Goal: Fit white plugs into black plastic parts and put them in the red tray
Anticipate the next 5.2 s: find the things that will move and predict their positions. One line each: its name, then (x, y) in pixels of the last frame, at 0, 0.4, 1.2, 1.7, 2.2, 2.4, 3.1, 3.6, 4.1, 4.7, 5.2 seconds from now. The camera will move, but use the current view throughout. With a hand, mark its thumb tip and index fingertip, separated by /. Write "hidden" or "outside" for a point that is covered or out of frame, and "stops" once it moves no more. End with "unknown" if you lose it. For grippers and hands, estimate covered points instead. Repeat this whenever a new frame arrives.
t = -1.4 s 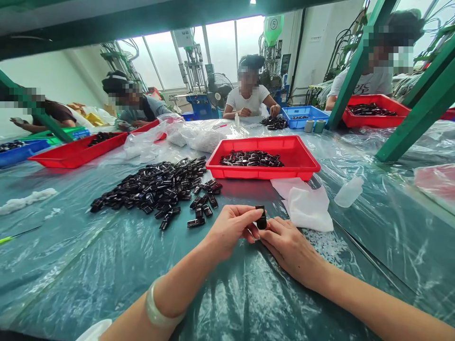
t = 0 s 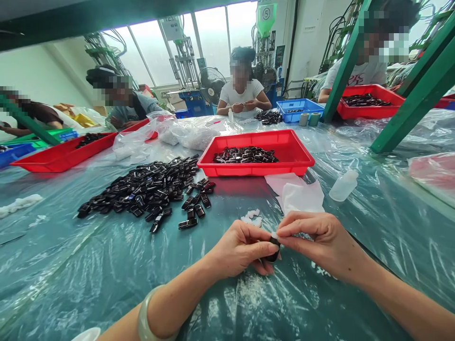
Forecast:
black plastic part: (273, 249) (274, 250) (270, 240) (270, 236) (276, 247) (280, 254) (281, 249) (280, 245) (277, 244) (273, 239) (271, 238)
thin white plug: hidden hidden hidden hidden (285, 230) (282, 240) (282, 241) (280, 237) (277, 229) hidden hidden
left hand: (283, 247)/(281, 259) (285, 248)/(280, 260) (278, 236)/(281, 247) (267, 221)/(278, 237) (284, 249)/(286, 255) (290, 257)/(290, 266) (290, 252)/(291, 263) (286, 249)/(290, 258) (286, 242)/(288, 253) (269, 222)/(284, 240) (275, 231)/(278, 246)
right hand: (280, 236)/(276, 246) (283, 242)/(276, 249) (294, 232)/(291, 240) (298, 236)/(304, 252) (287, 230)/(292, 241) (284, 239)/(288, 248) (284, 240)/(286, 240) (284, 239)/(285, 236) (281, 227)/(279, 228) (280, 249)/(269, 224) (273, 254)/(263, 226)

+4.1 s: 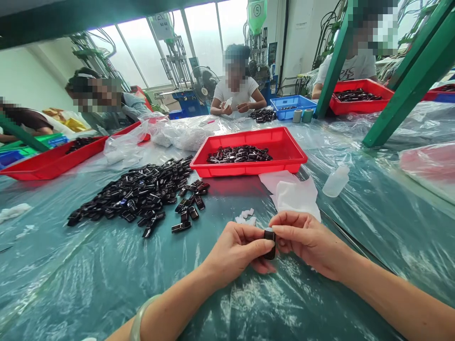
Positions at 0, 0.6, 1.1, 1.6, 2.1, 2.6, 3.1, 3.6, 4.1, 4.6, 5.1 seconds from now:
black plastic part: (269, 244) (266, 240) (263, 239) (253, 213) (241, 151) hidden hidden hidden hidden hidden hidden
black plastic part: (193, 213) (193, 213) (193, 213) (193, 213) (192, 216) (190, 219) (215, 206) (261, 227) (258, 231) (263, 245) (272, 254)
translucent squeeze bottle: (336, 182) (336, 182) (336, 182) (336, 182) (336, 182) (336, 182) (336, 182) (336, 182) (336, 182) (331, 175) (287, 211)
left hand: (278, 242)/(280, 253) (261, 223)/(277, 240) (267, 232)/(271, 247) (263, 207)/(263, 217) (240, 141)/(239, 148) (188, 223)/(200, 218) (219, 208)/(220, 217) (259, 218)/(263, 234) (264, 231)/(262, 237) (271, 249)/(270, 250) (280, 259)/(280, 260)
right hand: (273, 228)/(271, 229) (273, 249)/(262, 225) (267, 255)/(256, 227) (268, 242)/(260, 201) (270, 245)/(256, 233) (270, 248)/(259, 243) (271, 244)/(259, 238) (267, 249)/(258, 211) (311, 183)/(331, 157) (316, 176)/(319, 166) (298, 211)/(274, 202)

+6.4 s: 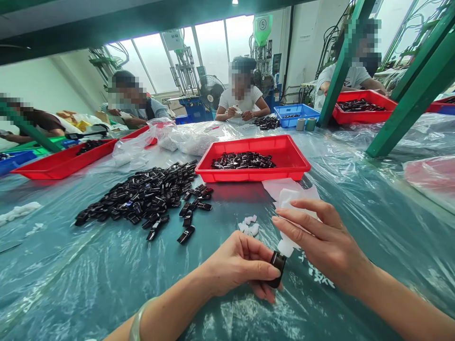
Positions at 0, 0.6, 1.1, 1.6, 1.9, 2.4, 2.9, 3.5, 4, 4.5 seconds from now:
black plastic part: (276, 269) (279, 270) (276, 270) (281, 274) (279, 272) (277, 274) (278, 276) (281, 277) (276, 264) (271, 256)
translucent squeeze bottle: (290, 222) (291, 222) (291, 223) (290, 223) (292, 224) (292, 225) (293, 225) (291, 225) (295, 217) (347, 184)
left hand: (284, 274)/(285, 280) (287, 276)/(286, 282) (283, 276)/(286, 283) (289, 279)/(290, 288) (286, 280)/(288, 285) (285, 279)/(287, 284) (286, 280)/(288, 287) (291, 284)/(288, 289) (285, 272)/(286, 272) (282, 267)/(283, 260)
right hand: (295, 231)/(274, 225) (295, 230)/(276, 223) (295, 230)/(276, 226) (292, 233)/(275, 224) (298, 227)/(276, 225) (297, 234)/(277, 231) (299, 231)/(277, 231) (295, 231)/(274, 226) (302, 220)/(281, 208) (338, 178)/(338, 181)

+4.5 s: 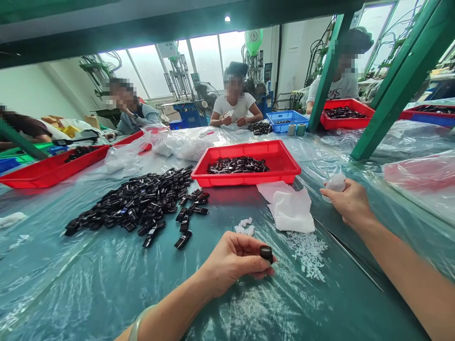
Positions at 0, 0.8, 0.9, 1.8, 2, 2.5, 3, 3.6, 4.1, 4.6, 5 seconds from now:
black plastic part: (266, 255) (239, 223) (241, 224) (263, 259) (263, 256) (263, 253) (261, 253) (260, 255) (259, 252) (259, 251) (261, 248)
small white plug: hidden hidden (248, 239) (261, 244) (260, 241) (261, 240) (260, 243) (258, 242) (258, 240) hidden hidden
left hand: (276, 264)/(277, 259) (247, 225)/(248, 224) (248, 227)/(249, 227) (270, 270)/(268, 266) (269, 266)/(267, 264) (272, 262)/(269, 260) (272, 260)/(271, 258) (268, 263)/(265, 264) (265, 258)/(265, 263) (265, 259)/(266, 263) (271, 254)/(269, 256)
right hand: (326, 180)/(326, 183) (255, 235)/(244, 233) (254, 236)/(250, 240) (259, 244)/(256, 263) (260, 239)/(255, 251) (265, 241)/(255, 246) (264, 243)/(255, 251) (263, 245)/(254, 256) (262, 243)/(255, 254) (262, 245)/(250, 251) (266, 240)/(255, 245)

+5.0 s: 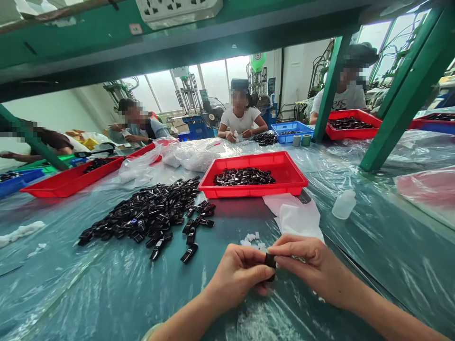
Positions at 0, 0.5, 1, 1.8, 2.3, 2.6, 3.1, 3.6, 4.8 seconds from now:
black plastic part: (270, 265) (263, 254) (267, 260) (277, 283) (278, 286) (276, 286) (277, 287) (270, 267) (255, 235)
left hand: (281, 272)/(279, 274) (259, 235)/(269, 258) (276, 264)/(274, 265) (284, 292)/(285, 295) (284, 296)/(288, 299) (282, 295)/(289, 297) (284, 296)/(288, 302) (270, 254)/(277, 274) (263, 224)/(259, 239)
right hand: (275, 256)/(264, 262) (317, 273)/(317, 288) (299, 262)/(300, 278) (288, 280)/(292, 286) (288, 288)/(281, 283) (288, 291)/(284, 284) (286, 290)/(285, 284) (281, 269)/(268, 253) (275, 282)/(258, 244)

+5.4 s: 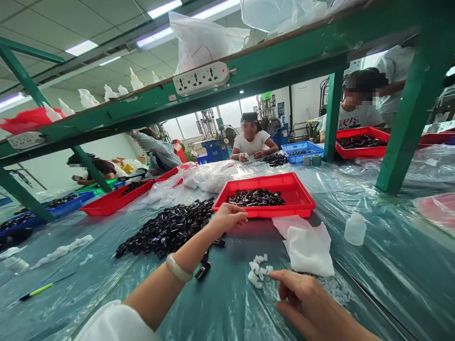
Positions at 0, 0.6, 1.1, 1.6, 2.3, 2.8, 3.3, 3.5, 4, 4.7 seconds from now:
black plastic part: (203, 271) (219, 273) (275, 282) (275, 284) (276, 281) (271, 274) (264, 263) (264, 264) (278, 282) (286, 296)
translucent squeeze bottle: (355, 228) (355, 228) (355, 228) (355, 228) (355, 228) (355, 228) (355, 228) (355, 228) (329, 221) (295, 255)
left hand: (248, 212)/(248, 215) (214, 278)/(224, 279) (273, 274)/(271, 272) (277, 261)/(270, 272) (274, 260)/(272, 283) (274, 262)/(271, 281) (269, 254)/(272, 268) (270, 255)/(272, 268) (285, 285)/(286, 286) (293, 305)/(293, 312)
right hand: (286, 304)/(268, 283) (282, 300)/(269, 288) (278, 296)/(282, 313) (272, 304)/(281, 325) (272, 298)/(279, 323) (278, 284)/(279, 295) (373, 195)/(378, 195) (363, 203)/(363, 200) (324, 228)/(320, 212) (308, 253)/(285, 250)

